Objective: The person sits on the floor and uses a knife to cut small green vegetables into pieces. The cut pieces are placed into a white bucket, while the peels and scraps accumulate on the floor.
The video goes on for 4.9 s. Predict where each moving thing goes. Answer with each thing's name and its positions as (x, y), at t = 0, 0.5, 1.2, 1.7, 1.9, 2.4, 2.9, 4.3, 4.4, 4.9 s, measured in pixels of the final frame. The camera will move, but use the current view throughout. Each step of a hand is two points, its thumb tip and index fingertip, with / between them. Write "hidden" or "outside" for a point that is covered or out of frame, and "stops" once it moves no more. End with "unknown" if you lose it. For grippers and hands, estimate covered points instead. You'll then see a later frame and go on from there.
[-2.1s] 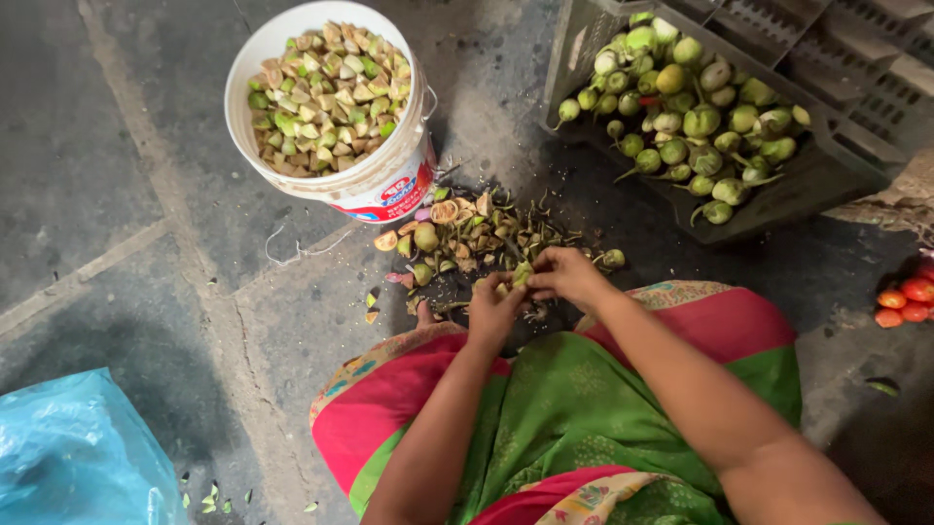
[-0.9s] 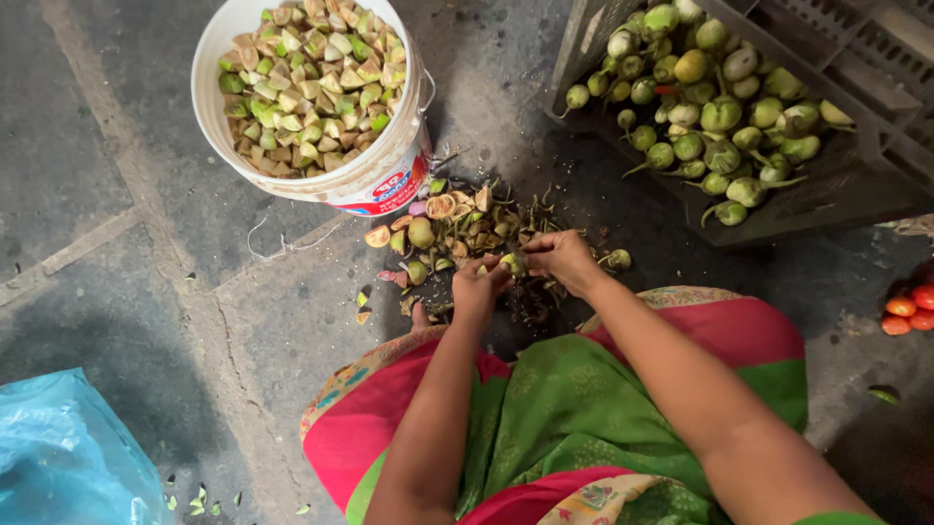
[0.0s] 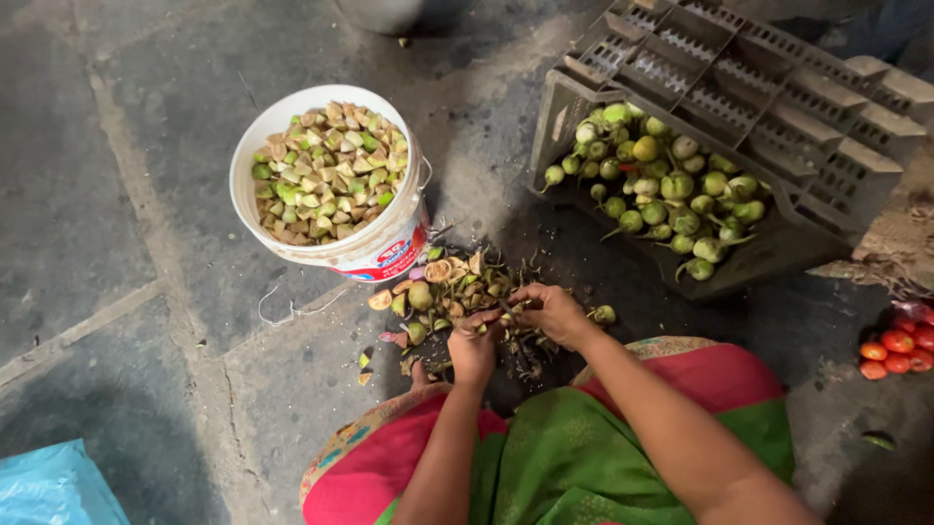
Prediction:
green eggplant piece cut into wedges: (506, 316) (510, 326) (513, 339) (511, 325) (511, 322) (512, 326) (512, 334) (503, 329) (506, 329) (499, 323)
left hand: (503, 320)/(500, 312) (511, 327)/(506, 324) (498, 324)/(513, 310) (510, 339)/(501, 313) (511, 335)/(500, 315) (508, 334)/(503, 322) (504, 329)/(509, 334) (498, 332)/(497, 323) (499, 334)/(499, 324) (497, 327)/(495, 320)
right hand: (514, 315)/(508, 304) (518, 322)/(513, 317) (510, 354)/(508, 338) (520, 334)/(516, 322) (524, 332)/(518, 319) (525, 329)/(518, 322) (517, 324)/(522, 331) (510, 318)/(511, 321) (512, 319)/(509, 319) (506, 322)/(503, 312)

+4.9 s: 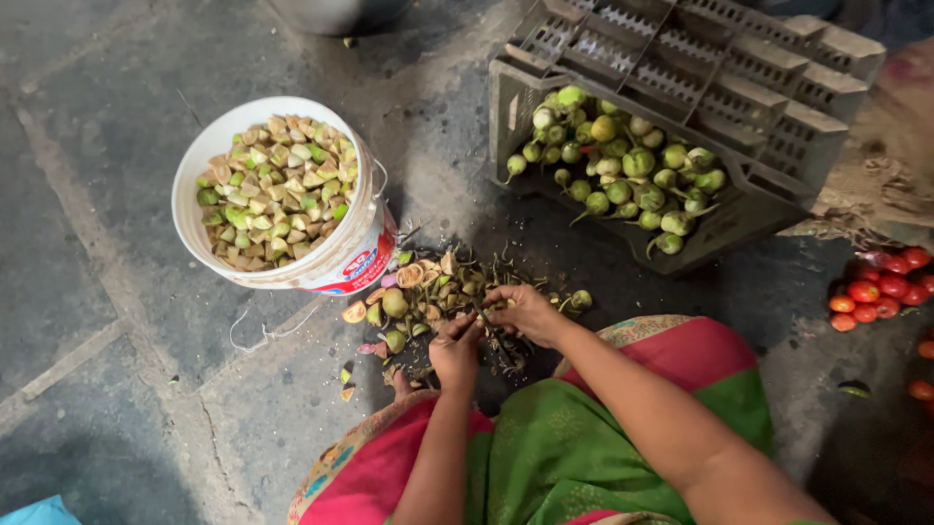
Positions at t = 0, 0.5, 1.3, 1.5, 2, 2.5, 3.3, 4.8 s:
green eggplant piece cut into wedges: (480, 318) (506, 337) (324, 189) hidden hidden hidden hidden hidden
small green eggplant half: hidden (459, 348) (459, 348) (459, 348) (441, 333) (483, 327) (491, 318) (491, 316)
left hand: (479, 322)/(476, 315) (494, 328)/(509, 332) (297, 183)/(300, 176) (361, 229)/(334, 218) (470, 341)/(446, 329) (484, 338)/(476, 315) (490, 333)/(480, 316) (495, 321)/(487, 311)
right hand: (487, 317)/(482, 307) (507, 333)/(505, 329) (532, 286)/(527, 267) (530, 287)/(527, 272) (512, 314)/(509, 299) (500, 338)/(490, 319) (511, 318)/(497, 306) (506, 318)/(494, 310)

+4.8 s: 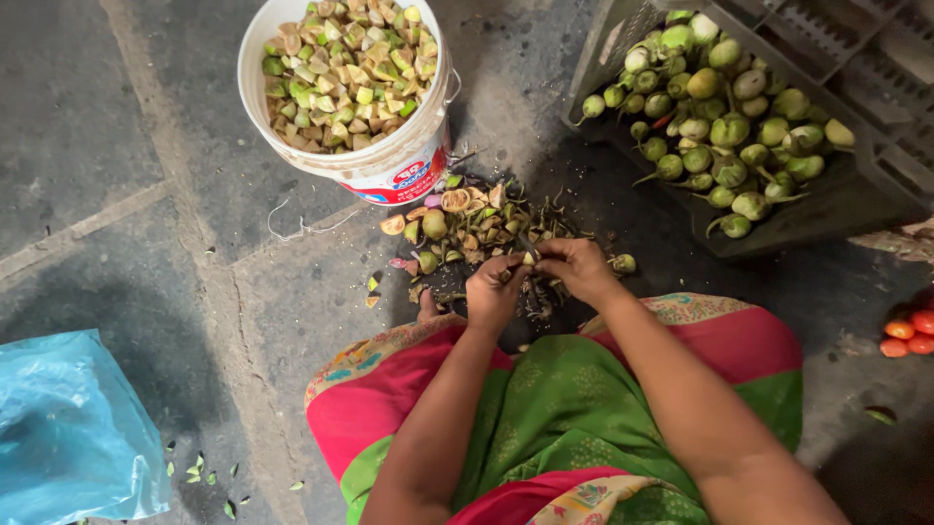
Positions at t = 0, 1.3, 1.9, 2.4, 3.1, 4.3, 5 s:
small green eggplant half: (528, 260) (531, 269) (515, 262) (526, 263) (519, 260) (521, 260) (520, 280)
left hand: (528, 267)/(522, 254) (526, 275)/(527, 266) (516, 265)/(517, 261) (519, 270)/(517, 264) (514, 268)/(509, 265) (518, 272)/(512, 254) (515, 277)/(518, 276)
right hand: (539, 267)/(529, 257) (541, 271)/(533, 259) (532, 257)/(528, 253) (534, 259)/(528, 247) (527, 264)/(524, 257) (531, 267)/(526, 256) (530, 275)/(525, 275)

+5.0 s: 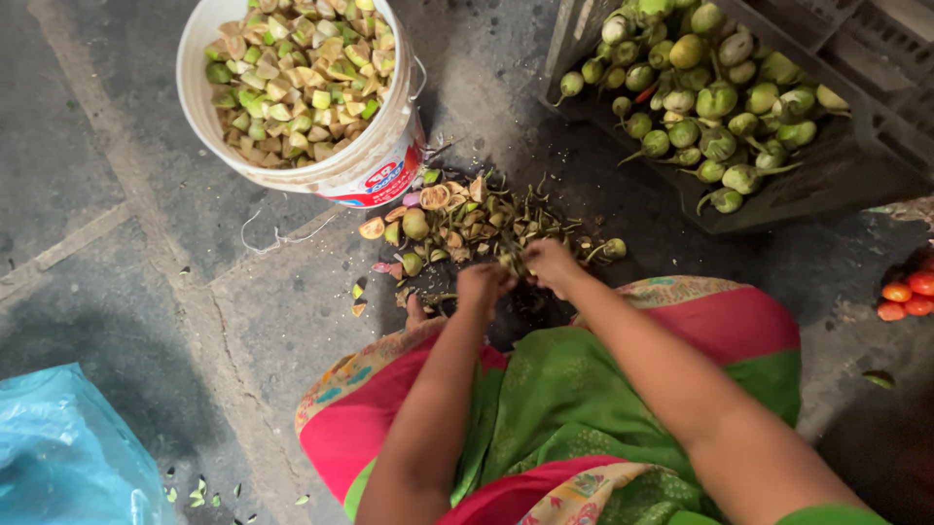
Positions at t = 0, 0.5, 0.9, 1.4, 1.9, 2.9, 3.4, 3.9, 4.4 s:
small green eggplant half: (511, 268) (512, 255) (508, 250) (504, 247) (515, 249) (507, 252) (459, 80) hidden hidden
left hand: (506, 265)/(509, 263) (510, 264)/(509, 255) (504, 260)/(501, 243) (502, 255)/(502, 246) (506, 258)/(505, 246) (500, 254)/(499, 246) (478, 246)/(476, 237) (488, 258)/(482, 249) (494, 273)/(486, 263)
right hand: (520, 261)/(516, 262) (519, 269)/(519, 260) (520, 252)/(515, 241) (521, 247)/(514, 239) (524, 252)/(516, 235) (510, 251)/(508, 243) (463, 112)/(447, 58) (582, 131)/(615, 100) (638, 145)/(679, 99)

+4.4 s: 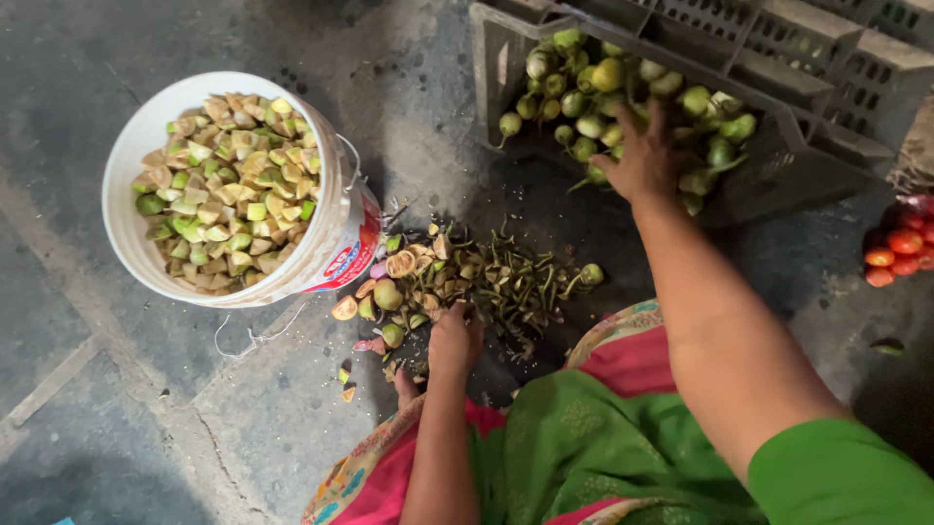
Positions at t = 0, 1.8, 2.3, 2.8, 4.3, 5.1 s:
round green eggplant with stem: hidden (552, 217) (556, 220) (561, 223) (472, 315) (478, 305)
right hand: (592, 159)/(620, 108) (542, 228)/(542, 191) (544, 228)/(549, 193) (558, 224)/(558, 193) (489, 295)/(486, 284) (497, 320)/(478, 281)

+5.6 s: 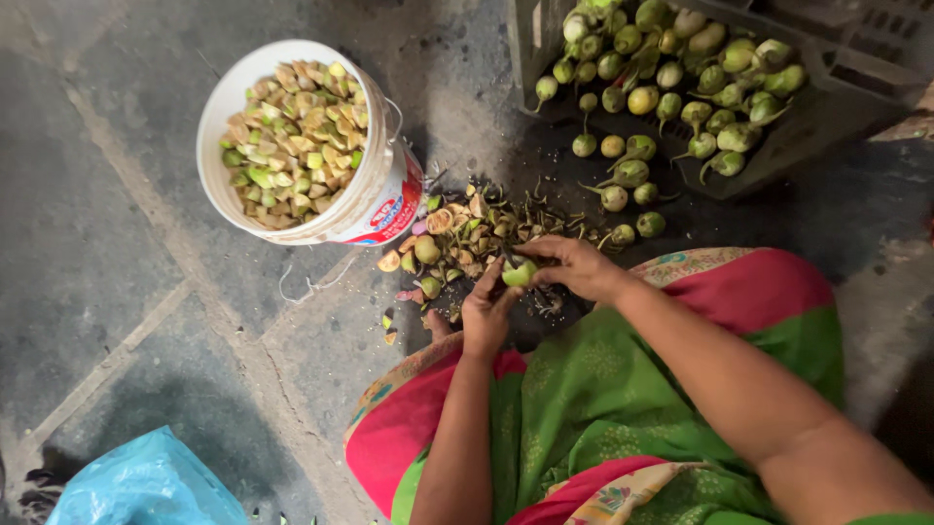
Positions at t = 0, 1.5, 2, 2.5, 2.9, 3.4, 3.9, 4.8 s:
round green eggplant with stem: (518, 271) (523, 243) (516, 259) (514, 262) (508, 259) (503, 249) (512, 263) (509, 263)
left hand: (521, 290)/(505, 257) (483, 268)/(474, 256) (515, 272)/(507, 256) (514, 277)/(507, 262) (506, 265)/(505, 261) (484, 263)/(483, 253) (519, 272)/(506, 257) (513, 268)/(510, 262)
right hand: (534, 283)/(515, 251) (534, 229)/(523, 230) (532, 272)/(520, 246) (529, 267)/(518, 248) (518, 246)/(513, 243) (521, 244)/(517, 233) (525, 266)/(516, 250) (526, 257)/(519, 251)

